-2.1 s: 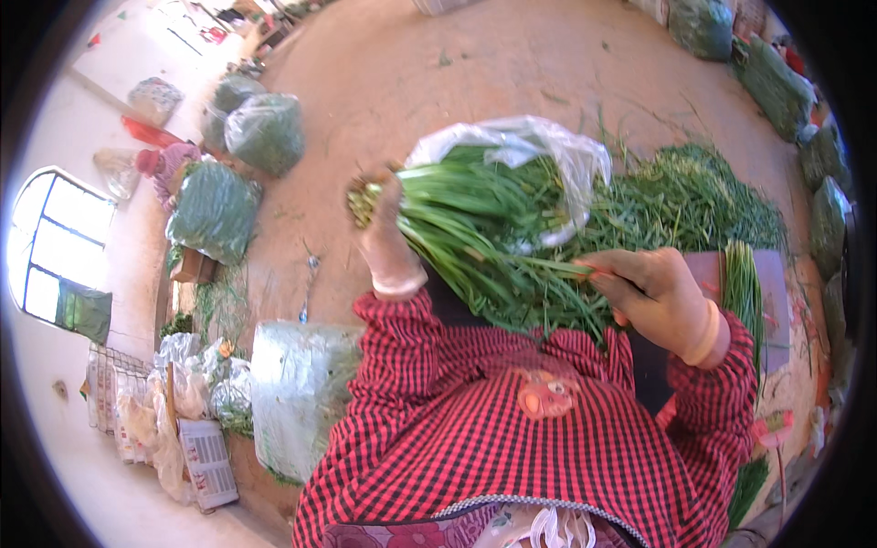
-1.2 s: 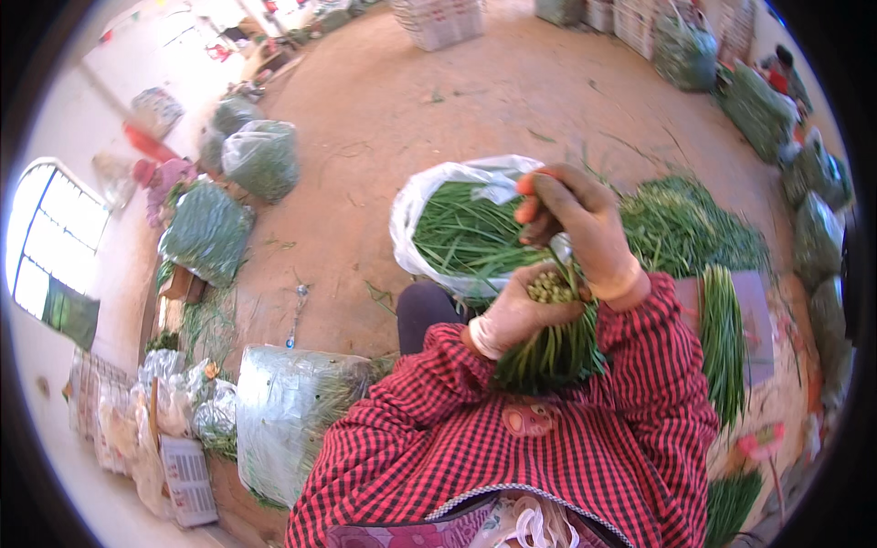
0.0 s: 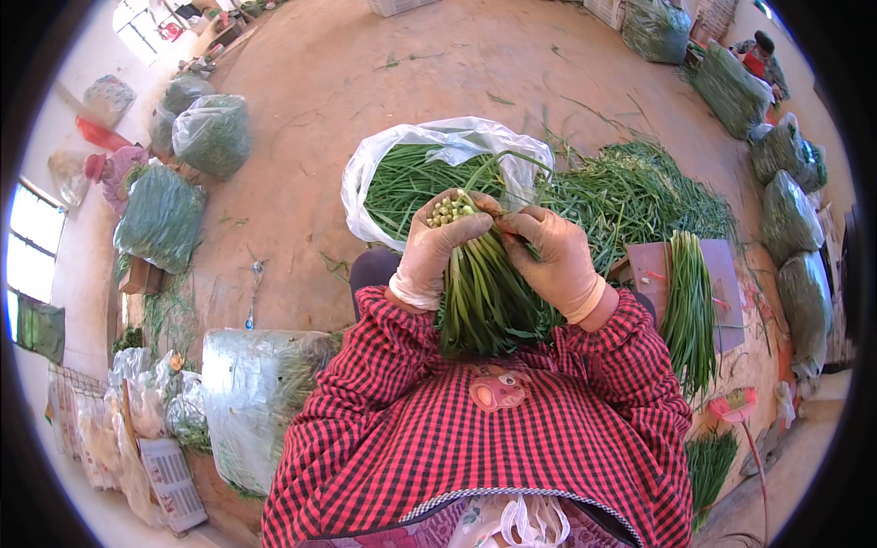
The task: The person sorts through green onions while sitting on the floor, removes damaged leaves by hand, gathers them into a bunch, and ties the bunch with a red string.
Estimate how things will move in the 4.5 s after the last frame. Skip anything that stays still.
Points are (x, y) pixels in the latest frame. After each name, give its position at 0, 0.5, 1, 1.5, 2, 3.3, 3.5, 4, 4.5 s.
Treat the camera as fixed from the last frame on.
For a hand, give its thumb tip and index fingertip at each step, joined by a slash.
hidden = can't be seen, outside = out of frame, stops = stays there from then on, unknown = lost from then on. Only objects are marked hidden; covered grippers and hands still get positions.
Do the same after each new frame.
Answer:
bunch of green onions: (480, 274) (494, 283) (480, 231) (500, 250) (495, 271) (543, 291) (493, 233) (748, 293) (657, 319)
left hand: (483, 220)/(488, 202) (512, 236)/(512, 213) (581, 287)/(597, 276) (559, 383)/(559, 379) (546, 386)/(546, 383) (581, 278)/(586, 257) (602, 215)/(600, 195) (769, 192)/(776, 205) (637, 260)/(647, 247)
right hand: (510, 238)/(504, 227) (534, 216)/(527, 193) (596, 243)/(602, 219) (542, 236)/(539, 228) (567, 221)/(586, 177) (513, 333)/(549, 258) (506, 275)/(598, 169) (753, 267)/(782, 212) (675, 275)/(699, 266)

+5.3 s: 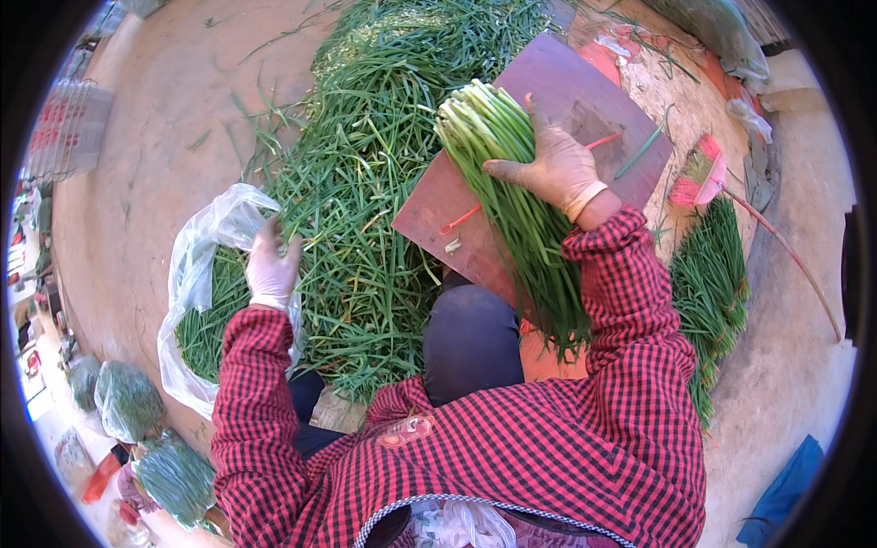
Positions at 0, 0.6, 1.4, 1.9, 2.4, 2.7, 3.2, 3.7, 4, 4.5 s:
bunch of green onions: (521, 199) (512, 183) (512, 183) (498, 198) (491, 216) (512, 216) (511, 232) (511, 236) (510, 231) (501, 218)
red string: (463, 218) (466, 218) (542, 127) (459, 224) (475, 223) (502, 253) (490, 227) (489, 219) (491, 217) (484, 230)
left hand: (298, 238)/(278, 216) (454, 235)/(448, 221) (429, 234)/(432, 226) (441, 230)/(452, 222) (463, 233)/(469, 225) (492, 260)/(497, 254) (484, 238)/(490, 237) (484, 226)/(489, 233) (487, 218)/(490, 227) (407, 182)/(403, 145)
right hand: (489, 166)/(533, 99) (583, 133)/(589, 152) (540, 134)/(538, 131) (525, 127)/(529, 125) (496, 149)/(495, 142) (483, 168)/(484, 164) (497, 213)/(489, 197) (496, 217)/(482, 201) (501, 226)/(491, 201) (498, 199)/(500, 190)

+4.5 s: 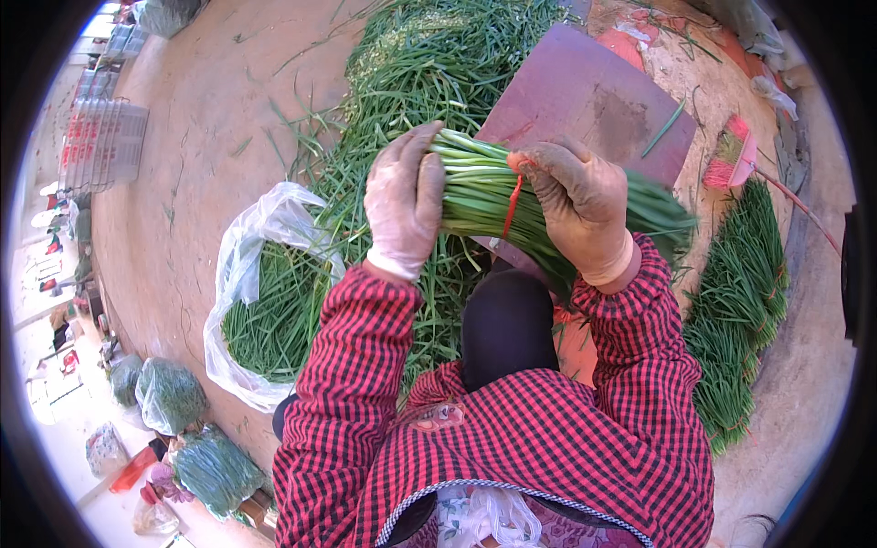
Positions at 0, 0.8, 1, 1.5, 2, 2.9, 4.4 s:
bunch of green onions: (534, 199) (572, 189) (568, 194) (560, 194) (581, 192) (680, 116) (574, 157)
red string: (514, 203) (524, 183) (523, 187) (522, 191) (527, 203) (575, 145) (516, 201)
left hand: (439, 162)/(433, 129) (471, 198)/(463, 187) (462, 207)/(455, 198) (331, 185)/(336, 182) (515, 240)/(522, 144) (596, 244)/(584, 113) (503, 234)/(490, 169)
right hand: (523, 170)/(523, 161) (517, 240)/(522, 232) (520, 248)/(524, 241) (521, 253)/(525, 245) (528, 252)/(530, 245) (588, 229)/(580, 199) (517, 222)/(515, 248)

